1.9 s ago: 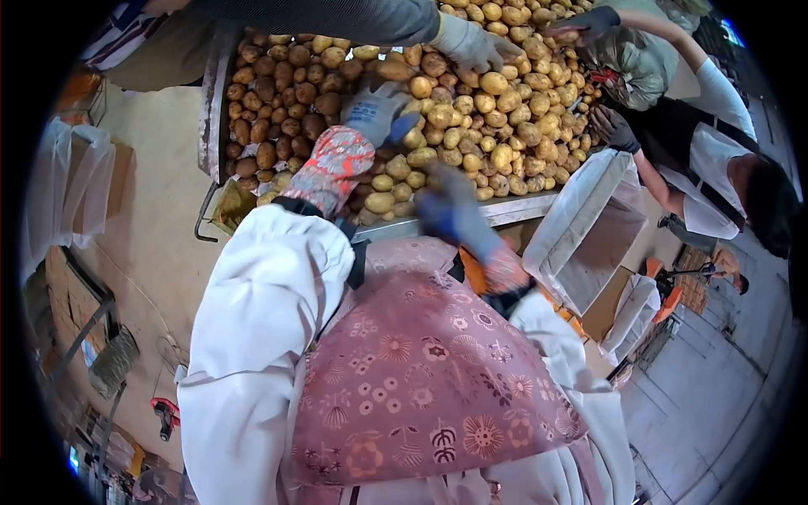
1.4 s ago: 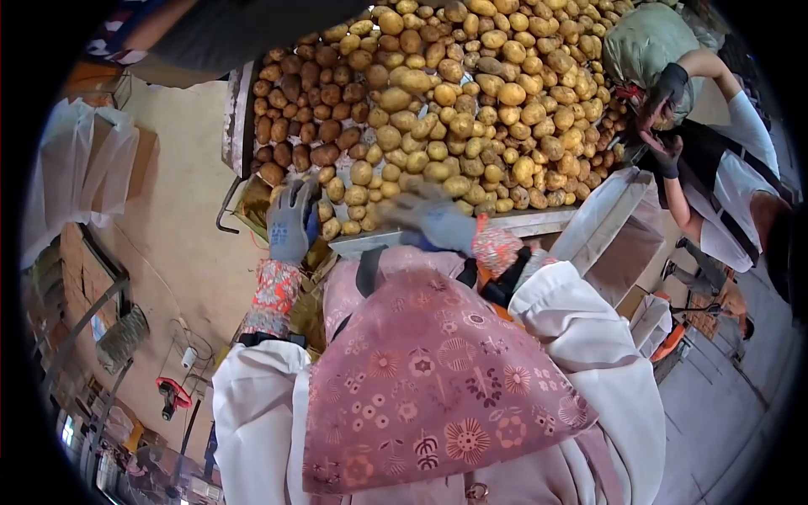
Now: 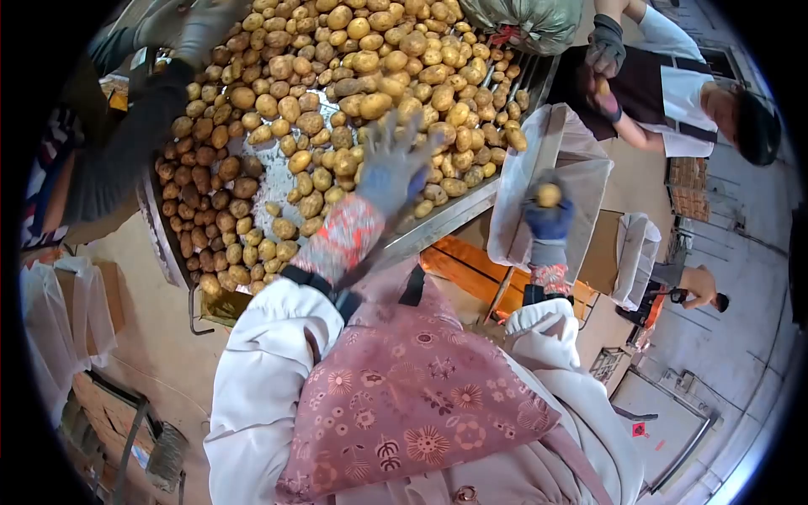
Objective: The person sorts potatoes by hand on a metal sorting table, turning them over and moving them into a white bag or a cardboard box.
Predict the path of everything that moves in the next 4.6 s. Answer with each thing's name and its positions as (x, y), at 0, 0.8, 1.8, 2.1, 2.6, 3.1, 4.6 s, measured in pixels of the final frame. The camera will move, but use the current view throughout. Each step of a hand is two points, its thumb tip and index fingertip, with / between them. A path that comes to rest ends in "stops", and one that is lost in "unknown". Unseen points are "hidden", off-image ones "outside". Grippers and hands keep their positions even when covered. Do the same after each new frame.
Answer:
left hand: (425, 170)/(441, 139) (367, 171)/(353, 152) (435, 234)/(440, 200) (289, 241)/(285, 224) (345, 222)/(336, 191) (317, 254)/(322, 224) (264, 260)/(258, 249)
right hand: (545, 197)/(541, 178) (496, 111)/(486, 106) (552, 219)/(566, 203) (341, 199)/(330, 181) (396, 178)/(395, 152) (414, 234)/(405, 203) (321, 214)/(312, 203)

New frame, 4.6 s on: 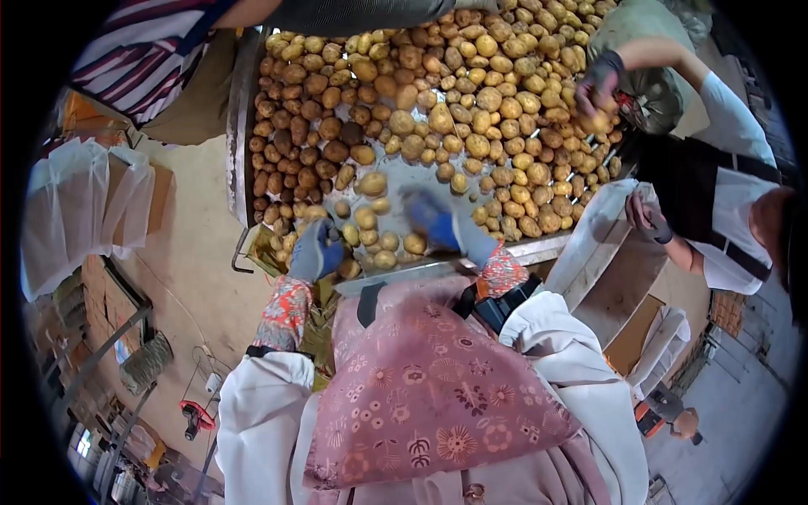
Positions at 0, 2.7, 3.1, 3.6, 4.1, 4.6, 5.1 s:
left hand: (335, 228)/(332, 216) (322, 34)/(317, 13) (354, 180)/(349, 148) (363, 260)/(368, 233) (367, 210)/(361, 179) (383, 169)/(381, 134) (363, 226)/(357, 195)
right hand: (409, 208)/(403, 194) outside (398, 185)/(396, 154) (414, 257)/(400, 244) (402, 249)/(390, 234) (403, 223)/(395, 205) (406, 198)/(418, 170)

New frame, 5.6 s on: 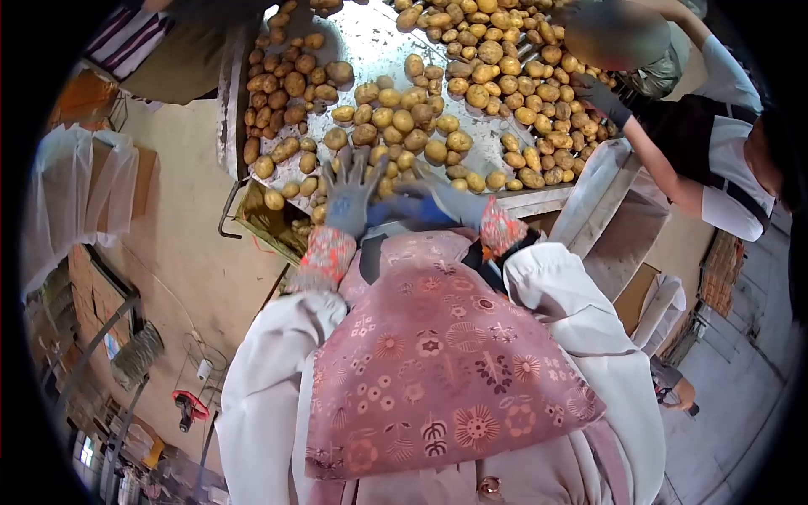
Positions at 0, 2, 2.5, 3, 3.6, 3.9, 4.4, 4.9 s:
pair of large yellow potatoes: hidden hidden hidden hidden hidden (435, 128) (448, 107) (530, 206)
left hand: (387, 197)/(378, 159) (390, 106)/(386, 90) (429, 125)/(435, 102) (349, 220)/(341, 198) (374, 60)/(370, 39) (353, 151)/(349, 126) (343, 120)/(337, 109) (362, 152)/(360, 136)
right hand: (407, 206)/(402, 184) (431, 94)/(419, 74) (601, 329)/(609, 332) (426, 174)/(414, 157) (390, 50)/(387, 32) (426, 123)/(427, 110) (444, 122)/(444, 93) (555, 205)/(526, 182)

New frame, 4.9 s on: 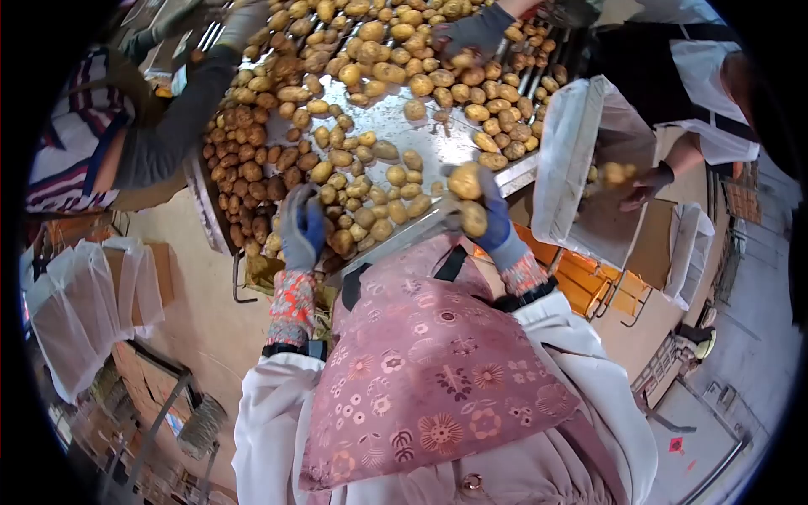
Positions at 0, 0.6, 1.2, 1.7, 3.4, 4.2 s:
pair of large yellow potatoes: (468, 197) (696, 338) hidden hidden hidden hidden
left hand: (313, 202)/(308, 189) (310, 199)/(307, 184) (342, 222)/(338, 195) (328, 236)/(315, 211) (287, 165)/(273, 145) (293, 258)/(272, 244)
right hand: (491, 186)/(460, 174) (694, 324)/(706, 340) (457, 205)/(458, 176) (362, 237)/(353, 209) (526, 154)/(523, 142) (332, 232)/(338, 207)

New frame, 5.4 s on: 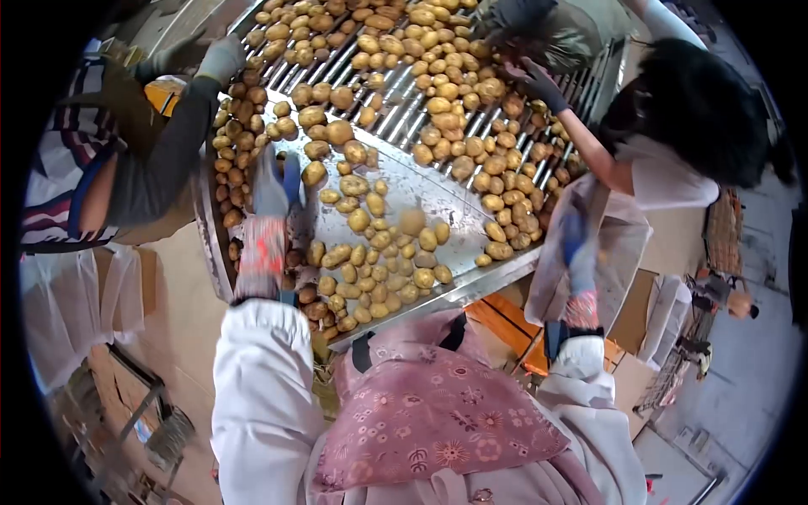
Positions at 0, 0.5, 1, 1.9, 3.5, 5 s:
left hand: (291, 162)/(274, 143) (340, 215)/(335, 206) (257, 89)/(253, 77) (298, 270)/(280, 246) (385, 242)/(377, 221) (266, 310)/(255, 301)
right hand: (575, 216)/(581, 201) (441, 128)/(445, 121) (411, 34)/(420, 26) (420, 239)/(424, 211) (452, 222)/(424, 224) (357, 307)/(346, 278)

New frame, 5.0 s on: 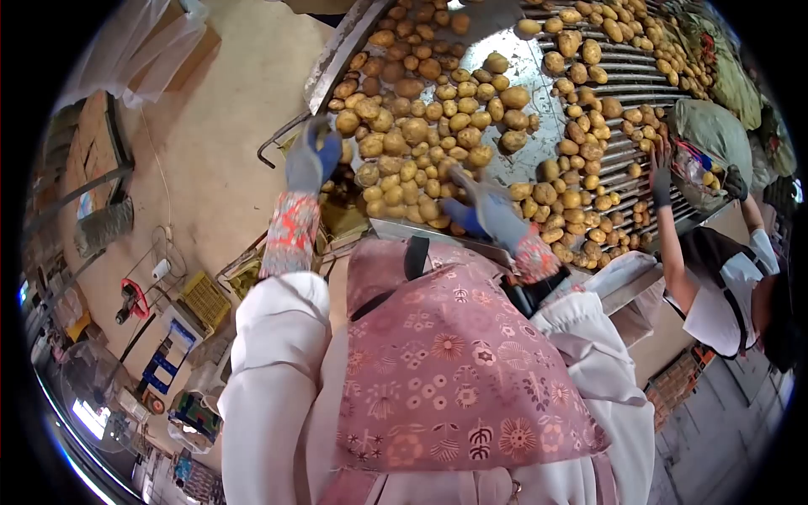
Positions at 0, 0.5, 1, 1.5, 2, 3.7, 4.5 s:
left hand: (336, 141)/(331, 124) (343, 158)/(329, 135) (436, 130)/(414, 91) (579, 115)/(603, 93) (566, 77)/(573, 64) (593, 91)/(600, 96) (590, 308)/(615, 292)
right hand: (448, 205)/(451, 172) (475, 231)/(470, 205) (478, 111)/(502, 95) (607, 248)/(591, 230) (658, 166)/(655, 155) (581, 92)/(586, 93) (587, 286)/(592, 269)

